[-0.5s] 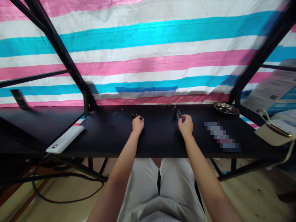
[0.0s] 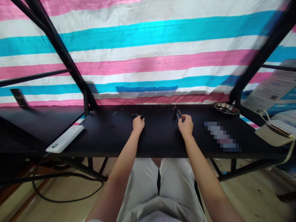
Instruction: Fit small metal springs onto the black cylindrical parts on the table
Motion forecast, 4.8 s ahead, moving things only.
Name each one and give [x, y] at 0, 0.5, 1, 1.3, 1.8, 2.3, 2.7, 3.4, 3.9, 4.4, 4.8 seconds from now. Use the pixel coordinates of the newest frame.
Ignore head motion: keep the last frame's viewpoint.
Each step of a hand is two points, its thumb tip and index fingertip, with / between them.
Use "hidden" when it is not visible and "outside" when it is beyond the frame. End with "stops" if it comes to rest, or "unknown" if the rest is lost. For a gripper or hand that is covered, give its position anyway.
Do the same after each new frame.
black cylindrical part: hidden hidden hidden hidden hidden hidden hidden hidden hidden [160, 118] [154, 114]
small silvery spring piece: hidden hidden hidden hidden hidden hidden hidden hidden hidden [177, 117] [161, 115]
left hand: [144, 119]/[143, 119] [143, 119]/[141, 121] [143, 120]/[140, 122] [143, 120]/[140, 122] [143, 121]/[140, 122] [143, 122]/[140, 123] [163, 125]/[165, 120] [173, 119]/[173, 116] [170, 119]/[169, 119] [160, 119]/[159, 118] [155, 116]/[154, 114]
right hand: [182, 119]/[181, 117] [181, 119]/[181, 117] [182, 119]/[181, 117] [182, 119]/[181, 117] [182, 119]/[181, 117] [183, 120]/[182, 118] [180, 123]/[181, 122] [178, 121]/[180, 120] [178, 120]/[180, 119] [176, 120]/[176, 121] [162, 117]/[163, 118]

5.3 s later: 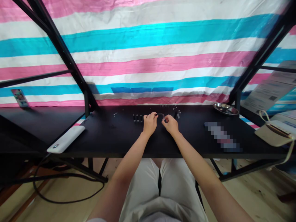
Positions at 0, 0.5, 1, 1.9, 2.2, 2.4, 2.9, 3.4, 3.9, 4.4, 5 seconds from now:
black cylindrical part: [158, 114] [159, 115] [160, 116] [158, 114] [159, 115] [159, 115] [155, 117] [156, 117] [159, 115] [153, 116] [146, 117]
left hand: [157, 116]/[157, 115] [156, 116]/[157, 114] [158, 118]/[158, 112] [156, 117]/[155, 110] [157, 118]/[156, 110] [157, 118]/[156, 111] [157, 116]/[157, 115] [159, 117]/[158, 116] [160, 118]/[159, 118] [155, 119]/[154, 119] [148, 120]/[146, 121]
right hand: [164, 120]/[164, 121] [164, 121]/[164, 121] [162, 122]/[164, 123] [162, 121]/[162, 121] [163, 120]/[162, 120] [163, 120]/[162, 120] [162, 121]/[161, 120] [162, 121]/[161, 121] [161, 121]/[162, 122] [160, 123]/[158, 121] [161, 123]/[158, 122]

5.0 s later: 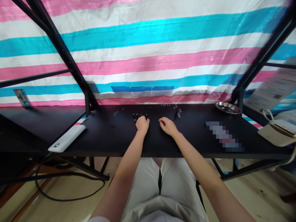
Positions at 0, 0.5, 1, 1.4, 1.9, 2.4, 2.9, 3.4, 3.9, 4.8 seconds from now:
black cylindrical part: hidden hidden hidden hidden hidden hidden hidden hidden [175, 115] [159, 119]
left hand: [148, 119]/[147, 120] [147, 120]/[146, 120] [147, 120]/[146, 120] [148, 120]/[146, 121] [158, 123]/[155, 126] [159, 123]/[156, 126] [159, 123]/[157, 126] [160, 123]/[157, 126] [160, 123]/[157, 126] [160, 121]/[160, 119]
right hand: [161, 123]/[158, 122] [161, 122]/[159, 121] [164, 118]/[162, 117] [165, 118]/[163, 117] [186, 106]/[187, 104] [181, 111]/[182, 111] [180, 111]/[180, 112] [176, 114]/[176, 114] [176, 115]/[175, 116] [161, 119]/[161, 120]

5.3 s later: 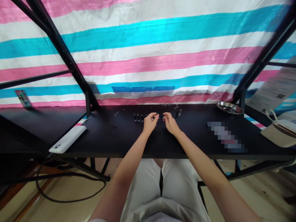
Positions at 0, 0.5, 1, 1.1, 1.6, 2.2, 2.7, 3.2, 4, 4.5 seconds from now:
black cylindrical part: [156, 117] [156, 117] [159, 119] [161, 119] [156, 116] [159, 118] [160, 120] [159, 119] [160, 116] [152, 118]
left hand: [158, 115]/[157, 115] [160, 116]/[159, 117] [162, 119]/[161, 119] [163, 121]/[163, 120] [159, 116]/[158, 117] [161, 120]/[161, 119] [161, 121]/[162, 120] [161, 121]/[161, 120] [161, 120]/[160, 119] [153, 120]/[152, 121]
right hand: [166, 117]/[163, 115] [166, 117]/[163, 114] [167, 119]/[163, 115] [166, 121]/[162, 115] [168, 119]/[165, 116] [167, 120]/[164, 119] [166, 122]/[163, 121] [165, 122]/[163, 121] [162, 122]/[161, 120] [162, 123]/[161, 123]

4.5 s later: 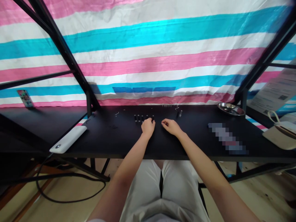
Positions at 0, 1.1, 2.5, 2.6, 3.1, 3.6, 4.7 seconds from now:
black cylindrical part: [178, 114] [178, 114] [164, 120] [164, 120] [160, 120] [159, 118] [162, 119]
small silvery spring piece: [181, 113] [181, 113] hidden hidden [164, 120] [165, 118] [161, 122]
left hand: [154, 121]/[153, 121] [153, 122]/[151, 122] [162, 123]/[164, 117] [161, 123]/[163, 118] [159, 121]/[161, 119] [158, 119]/[160, 116] [153, 115]/[155, 115]
right hand: [163, 124]/[161, 124] [177, 119]/[181, 117] [163, 123]/[164, 124] [163, 123]/[165, 124] [163, 122]/[163, 123] [165, 121]/[165, 121] [161, 122]/[162, 122]

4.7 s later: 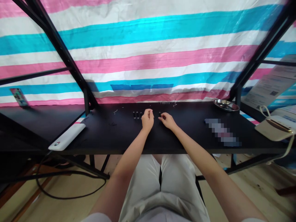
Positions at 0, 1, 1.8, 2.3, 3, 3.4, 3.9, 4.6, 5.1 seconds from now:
small silvery spring piece: [160, 118] hidden [156, 118] [156, 118] hidden hidden hidden [164, 114] [164, 113]
left hand: [152, 111]/[153, 111] [152, 112]/[154, 113] [172, 130]/[173, 123] [172, 130]/[173, 123] [158, 115]/[157, 123] [156, 115]/[156, 123] [160, 117]/[159, 117] [160, 116]/[160, 115] [160, 115]/[160, 114]
right hand: [159, 118]/[161, 119] [157, 120]/[158, 117] [174, 120]/[173, 116] [174, 120]/[173, 116] [159, 120]/[159, 117] [156, 118]/[155, 117] [159, 120]/[157, 120] [167, 115]/[163, 112] [168, 111]/[166, 112]

